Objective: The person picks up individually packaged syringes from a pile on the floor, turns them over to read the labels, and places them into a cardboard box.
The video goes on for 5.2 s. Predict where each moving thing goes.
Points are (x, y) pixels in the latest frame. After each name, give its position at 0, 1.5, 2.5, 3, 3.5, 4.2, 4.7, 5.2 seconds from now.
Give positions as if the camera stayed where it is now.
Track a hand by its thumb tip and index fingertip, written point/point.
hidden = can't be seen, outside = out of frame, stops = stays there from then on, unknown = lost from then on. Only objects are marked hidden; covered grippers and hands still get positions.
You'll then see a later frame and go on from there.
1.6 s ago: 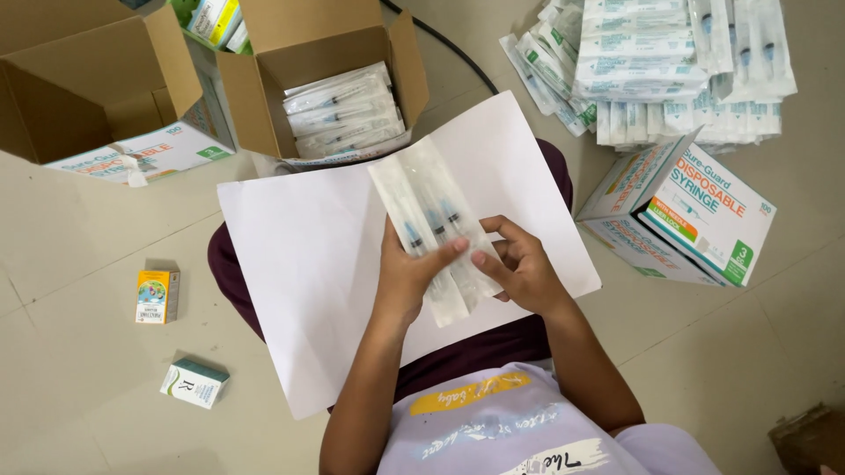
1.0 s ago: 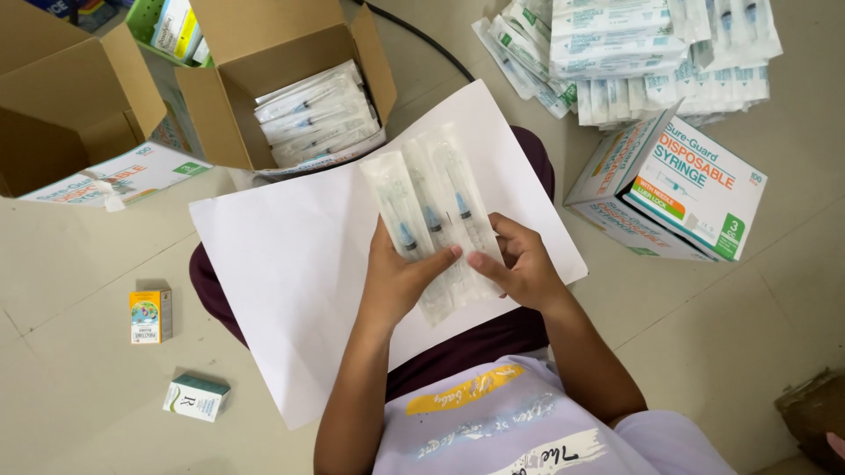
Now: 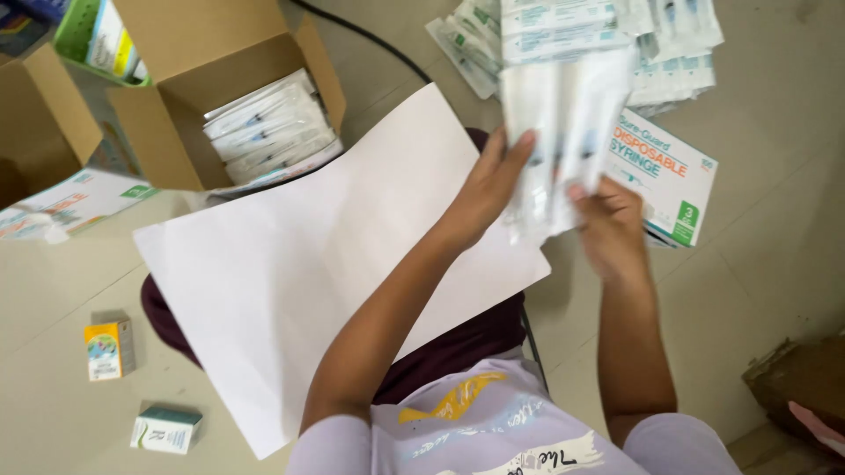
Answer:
single packaged syringe: (594, 139) (417, 184) (311, 269) (336, 305) (355, 249) (332, 268) (357, 252) (321, 220)
strip of packaged syringes: (544, 148) (636, 59) stops
left hand: (529, 137)/(529, 120) (413, 176)/(417, 155) (258, 273)/(266, 266) (357, 253)/(336, 216) (320, 281)/(325, 271) (274, 283)/(286, 268) (297, 276)/(288, 250) (351, 264)/(336, 234)
right hand: (573, 188)/(565, 174) (453, 216)/(446, 192) (397, 222)/(392, 224) (372, 344)/(370, 337) (357, 276)/(351, 267) (436, 195)/(401, 197) (417, 227)/(406, 212) (352, 241)/(350, 223)

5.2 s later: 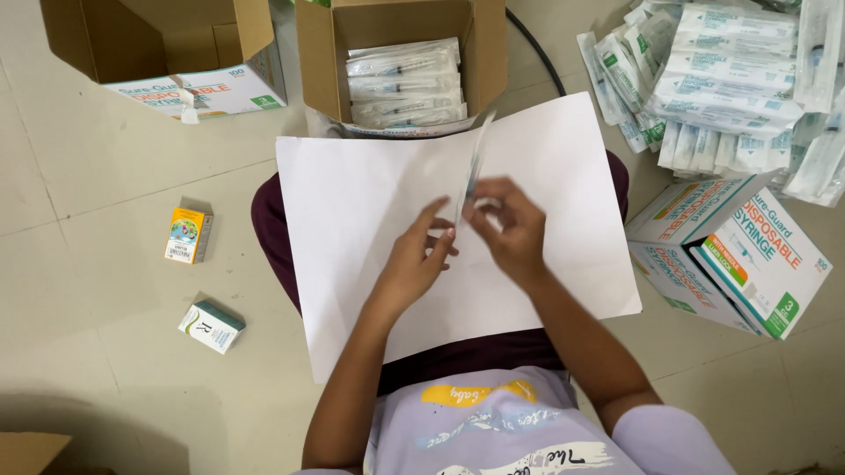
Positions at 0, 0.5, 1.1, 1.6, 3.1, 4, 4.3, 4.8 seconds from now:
single packaged syringe: (473, 178) (386, 62) (405, 63) (415, 73) stops
strip of packaged syringes: (821, 158) (821, 158) (821, 158) outside (617, 268) (510, 253) (511, 239) (478, 219)
single packaged syringe: hidden hidden hidden hidden (657, 288) (562, 252) (566, 239) (633, 215)
left hand: (454, 232)/(448, 200) (383, 115)/(384, 96) (419, 82)/(403, 79) (589, 59)/(591, 46) (627, 244)/(639, 216) (508, 209)/(503, 201) (542, 253)/(525, 227) (493, 213)/(476, 204)
right hand: (467, 210)/(473, 193) (415, 60)/(413, 55) (446, 75)/(440, 53) outside (661, 238)/(664, 223) (554, 253)/(541, 238) (553, 239)/(552, 242) (620, 219)/(601, 229)

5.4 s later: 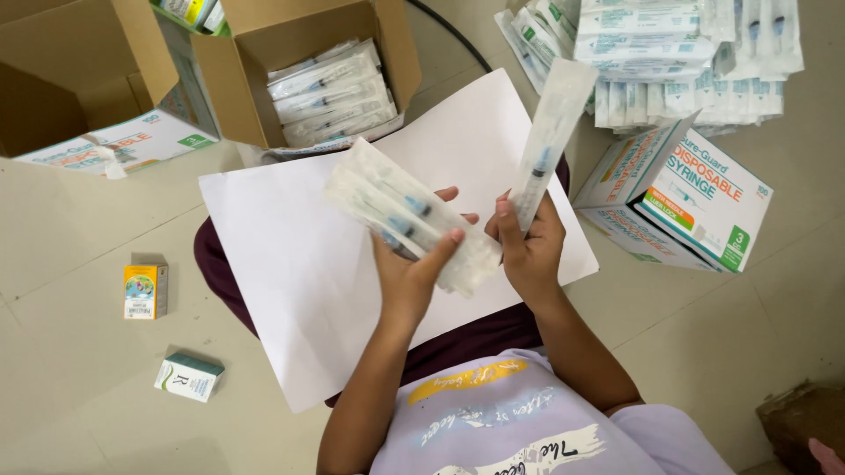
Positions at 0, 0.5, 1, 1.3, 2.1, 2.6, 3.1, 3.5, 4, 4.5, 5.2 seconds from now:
strip of packaged syringes: (411, 215) (514, 159) (838, 122) (786, 83) (760, 55) stops
single packaged syringe: (547, 148) (564, 172) outside (825, 89) (549, 178) (426, 211) (447, 198) (455, 216) (428, 233) (434, 227) (458, 208)
left hand: (465, 233)/(431, 191) (534, 167)/(522, 145) (814, 126)/(766, 91) (778, 144)/(747, 113) (569, 149)/(564, 150) (353, 214)/(378, 199) (378, 247)/(364, 222) (396, 252)/(413, 225) (360, 254)/(368, 228) (356, 245)/(372, 231) (412, 236)/(414, 214)
right hand: (502, 204)/(501, 201) (555, 231)/(543, 219) outside/(844, 138) (817, 98)/(798, 93) (591, 207)/(573, 210) (507, 193)/(491, 208) (502, 209)/(492, 214) (439, 269)/(431, 244) (504, 203)/(496, 203) (516, 201)/(505, 193) (436, 230)/(437, 208)

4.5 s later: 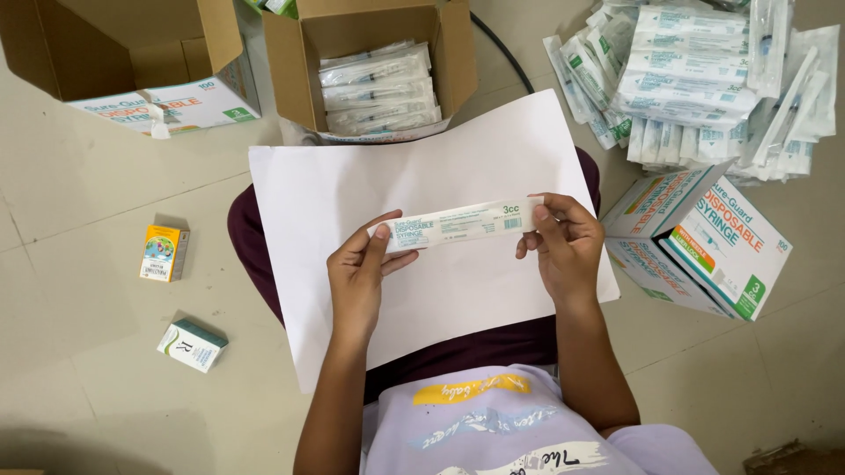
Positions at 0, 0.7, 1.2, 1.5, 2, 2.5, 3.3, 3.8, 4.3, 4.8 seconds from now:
strip of packaged syringes: (795, 99) (795, 99) (795, 99) (795, 99) (795, 99) (795, 99) outside (641, 204) (504, 267) (465, 269)
single packaged syringe: (456, 224) (481, 211) (366, 55) (370, 72) (373, 73) (399, 65) (375, 60) stops
left hand: (383, 225)/(399, 215) (436, 228)/(439, 207) (326, 147)/(317, 123) (345, 93)/(352, 79) (372, 108)/(376, 74) (414, 66)/(410, 63) (696, 168)/(690, 164) (647, 208)/(640, 181) (511, 229)/(510, 222) (462, 216)/(473, 225)
right hand: (544, 210)/(534, 201) (462, 225)/(467, 203) (381, 69)/(380, 50) (394, 64)/(385, 54) (403, 63)/(391, 55) (760, 100)/(769, 90) outside (620, 256)/(641, 210) (526, 229)/(526, 221) (518, 208)/(511, 214)

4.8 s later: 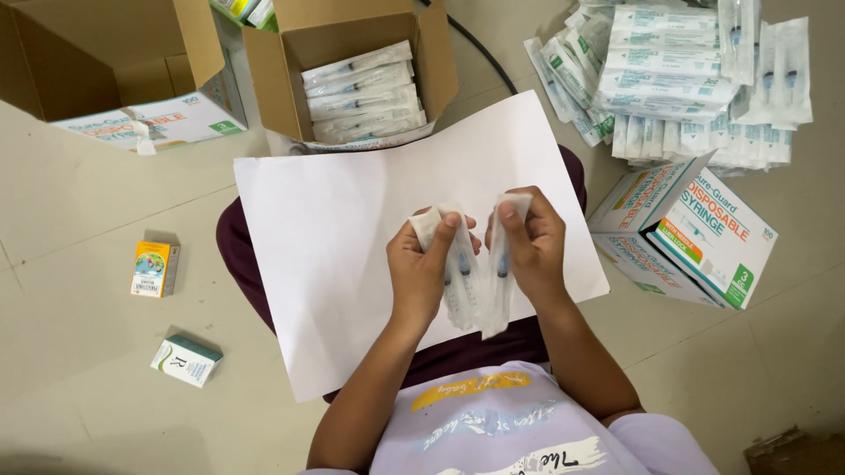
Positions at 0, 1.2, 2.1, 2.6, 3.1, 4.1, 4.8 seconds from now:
strip of packaged syringes: (457, 268) (412, 215) (390, 207) (466, 249) (459, 282) (452, 234) (455, 232)
single packaged syringe: (503, 261) (493, 205) (546, 180) (518, 175) (516, 191) (486, 230) (513, 206)
left hand: (451, 216)/(462, 224) (433, 219)/(428, 213) (406, 209)/(404, 208) (457, 239)/(455, 215) (459, 226)/(460, 215) (450, 221)/(451, 231) (446, 229)/(445, 206)
right hand: (506, 205)/(500, 211) (479, 229)/(477, 219) (523, 225)/(520, 218) (478, 207)/(479, 195) (478, 218)/(477, 219) (461, 235)/(461, 232) (477, 224)/(472, 226)

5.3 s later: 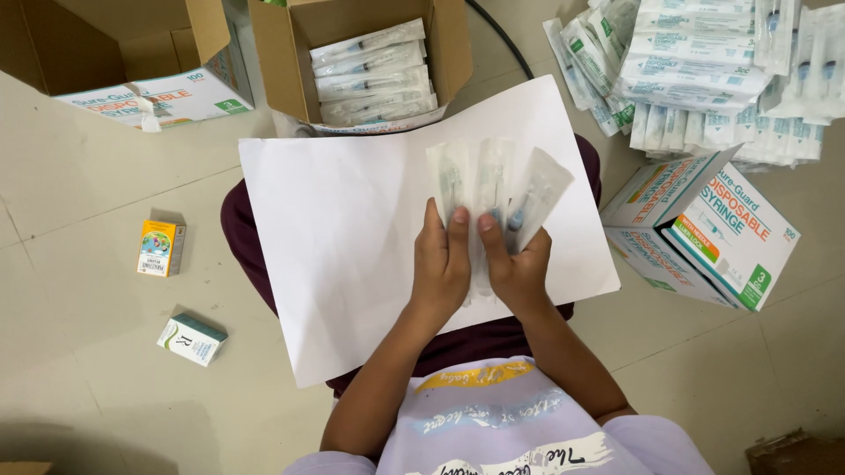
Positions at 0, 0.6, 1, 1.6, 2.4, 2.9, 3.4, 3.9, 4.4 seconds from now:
strip of packaged syringes: (473, 211) (477, 207) (482, 217) (486, 220) (485, 217) (488, 221) (485, 213) (469, 212) (473, 174)
single packaged syringe: (531, 205) (540, 211) (556, 187) (556, 181) (562, 178) (562, 177) (568, 186) stops
left hand: (464, 211)/(466, 208) (470, 210)/(466, 220) (472, 208)/(489, 200) (477, 203)/(497, 214) (480, 203)/(496, 212) (483, 206)/(503, 213) (482, 208)/(487, 213) (458, 199)/(470, 217) (481, 224)/(457, 173)
right hand: (486, 219)/(484, 217) (486, 219)/(487, 220) (497, 215)/(495, 212) (499, 213)/(496, 207) (500, 211)/(500, 211) (505, 214)/(501, 203) (495, 215)/(498, 215) (496, 216)/(494, 210) (495, 219)/(501, 208)

